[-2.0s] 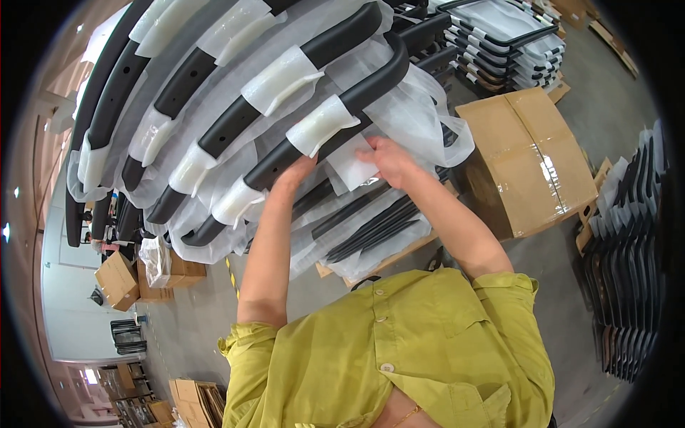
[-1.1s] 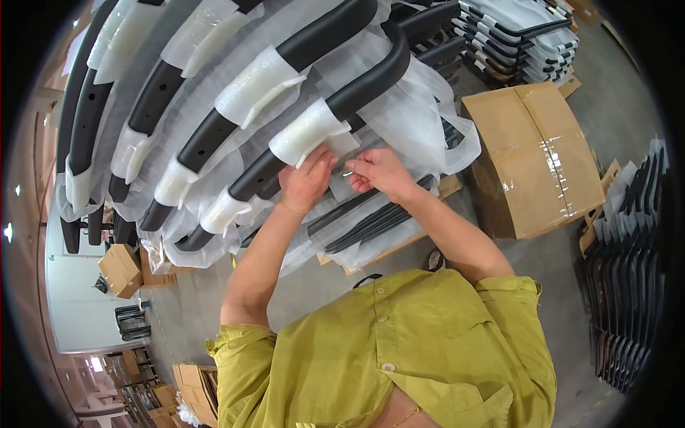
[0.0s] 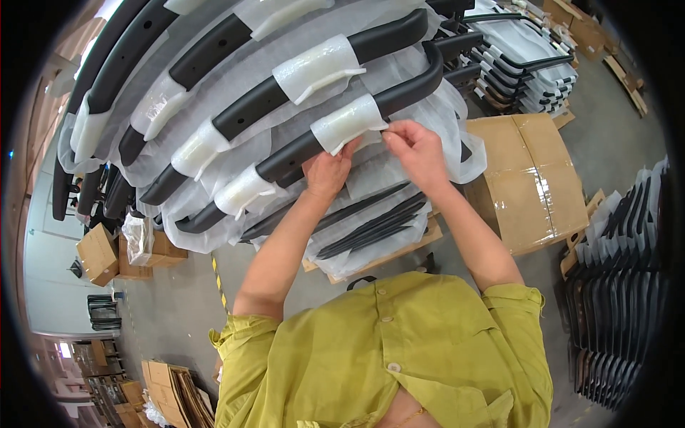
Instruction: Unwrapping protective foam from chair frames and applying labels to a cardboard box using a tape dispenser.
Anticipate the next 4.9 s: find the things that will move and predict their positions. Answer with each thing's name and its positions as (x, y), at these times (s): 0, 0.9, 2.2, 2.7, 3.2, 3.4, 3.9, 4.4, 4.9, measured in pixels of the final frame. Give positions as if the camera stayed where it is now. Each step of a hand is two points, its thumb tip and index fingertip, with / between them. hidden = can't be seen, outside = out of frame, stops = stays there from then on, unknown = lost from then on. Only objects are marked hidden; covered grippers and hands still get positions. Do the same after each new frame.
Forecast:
left hand: (356, 142)/(350, 129) (311, 223)/(309, 207) (336, 307)/(333, 296) (299, 343)/(298, 336) (317, 371)/(318, 370) (318, 360)/(319, 359) (287, 347)/(291, 347) (265, 346)/(274, 349) (270, 361)/(278, 358)
right hand: (386, 139)/(386, 130) (447, 148)/(442, 119) (520, 299)/(504, 221) unknown

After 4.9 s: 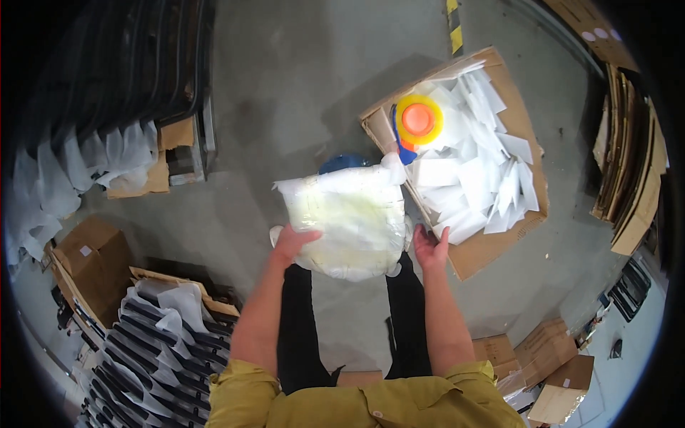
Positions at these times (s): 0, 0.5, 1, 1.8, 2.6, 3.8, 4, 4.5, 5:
stool with white wrapped seat and blue base: (345, 219) (325, 235) (218, 394) (276, 415) (261, 407) (164, 334) (159, 325) (136, 316) (117, 320)
open cardboard box of foam pieces: (462, 160) (479, 167) (453, 230) (138, 342) (72, 304) (54, 206) (58, 195) (72, 182) (76, 176)
left hand: (320, 235)/(318, 219) (316, 260)/(313, 246) (247, 401)/(238, 390) (298, 419)/(300, 413) (270, 403)/(273, 398) (177, 370)/(188, 371) (169, 368)/(180, 369) (133, 342)/(144, 346) (103, 328)/(115, 335)
right hand: (445, 227)/(424, 226) (472, 236)/(466, 226) (516, 302)/(508, 297) (189, 406)/(188, 390) (32, 298)/(37, 292) (37, 205)/(40, 205) (46, 196)/(49, 195) (66, 181)/(69, 182) (67, 174)/(70, 174)

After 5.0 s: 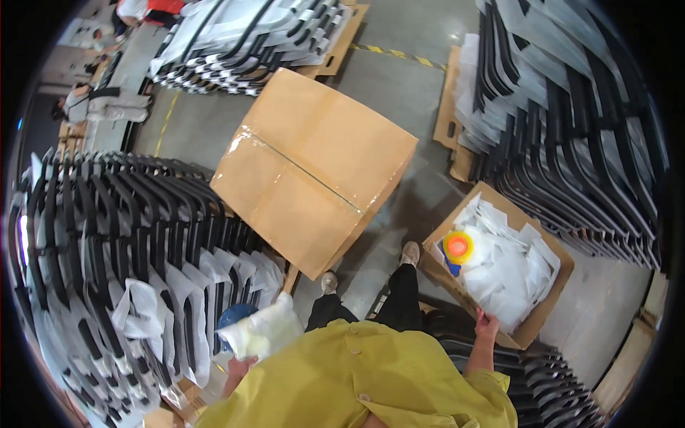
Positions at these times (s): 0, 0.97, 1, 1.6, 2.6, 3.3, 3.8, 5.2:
stool with white wrapped seat and blue base: (262, 331) (278, 330) (278, 332) (264, 337) outside outside outside (259, 395)
open cardboard box of foam pieces: (499, 265) (500, 278) (499, 279) (330, 246) (282, 359) (292, 354) (316, 332) (311, 327)
large sealed cardboard box: (314, 171) (314, 171) (314, 171) (314, 171) (314, 171) (314, 171) (314, 171) (323, 161)
left hand: (256, 359)/(248, 351) (286, 344)/(279, 343) (286, 345)/(280, 343) (290, 344)/(287, 342) outside outside outside (346, 407)/(341, 401)
right hand: (489, 313)/(486, 307) (513, 340)/(511, 335) (514, 343)/(512, 338) (502, 351)/(499, 336) (339, 355)/(343, 352) (338, 359)/(338, 358) (359, 335)/(359, 336) (366, 241)/(372, 247)

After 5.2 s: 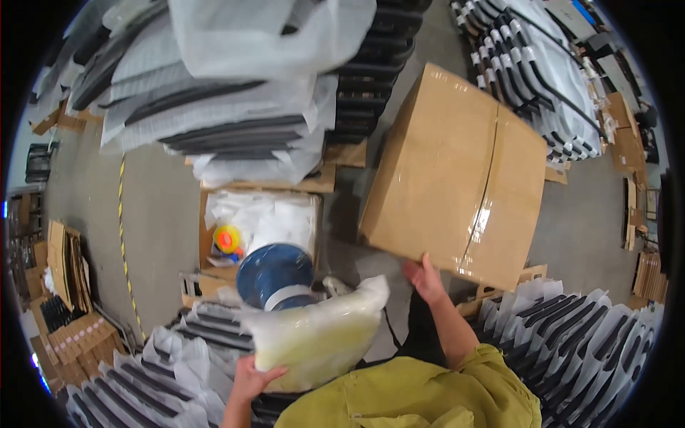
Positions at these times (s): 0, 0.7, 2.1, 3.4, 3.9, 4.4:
stool with white wrapped seat and blue base: (310, 332) (413, 282) (408, 271) hidden hidden hidden
large sealed cardboard box: (458, 177) (443, 190) (443, 190) (423, 155) (443, 150) (449, 157)
left hand: (284, 370)/(279, 357) (384, 303)/(374, 300) (342, 204)/(330, 197) (334, 231)/(322, 219) (338, 210)/(325, 201) (381, 208)/(367, 191)
right hand: (427, 254)/(413, 258) (426, 270)/(429, 271) (506, 280)/(498, 286) (398, 248)/(398, 245) (429, 268)/(428, 257) (517, 240)/(515, 240)

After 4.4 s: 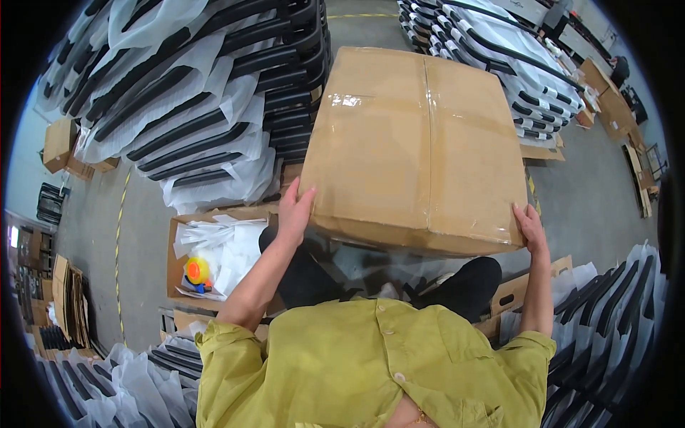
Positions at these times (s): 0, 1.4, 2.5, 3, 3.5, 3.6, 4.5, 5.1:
large sealed cardboard box: (415, 150) (410, 162) (412, 166) (448, 176) (419, 153) (425, 154) (415, 162) (415, 162)
left hand: (313, 188)/(302, 179) (299, 208)/(285, 196) (377, 271)/(362, 249) (399, 237)/(382, 201) (328, 159)/(320, 150) (321, 163)/(312, 151) (279, 302)/(266, 292) (283, 297)/(282, 297)
right hand: (515, 206)/(514, 210) (510, 224)/(511, 227) (523, 129)/(530, 135) (558, 179)/(557, 194) (534, 196)/(534, 207) (533, 201)/(536, 206) (398, 324)/(396, 310) (408, 308)/(408, 301)

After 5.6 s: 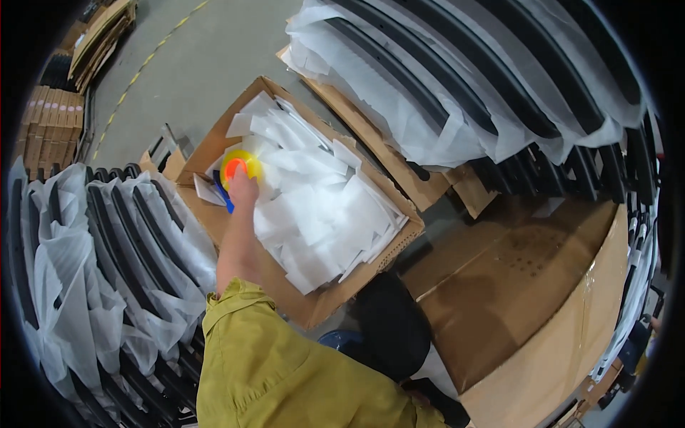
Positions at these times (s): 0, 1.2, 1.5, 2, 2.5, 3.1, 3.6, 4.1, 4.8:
tape dispenser with yellow tape roll: (239, 172) outside outside outside outside outside outside outside hidden
large sealed cardboard box: (530, 316) (530, 316) (530, 316) (530, 316) (530, 316) (533, 382) outside stops
small white rectangular foam pad: hidden (564, 416) (555, 426) (555, 426) (555, 426) (555, 426) (552, 393) outside outside
left hand: (251, 180)/(239, 168) (518, 417)/(519, 422) (525, 417)/(533, 427) unknown

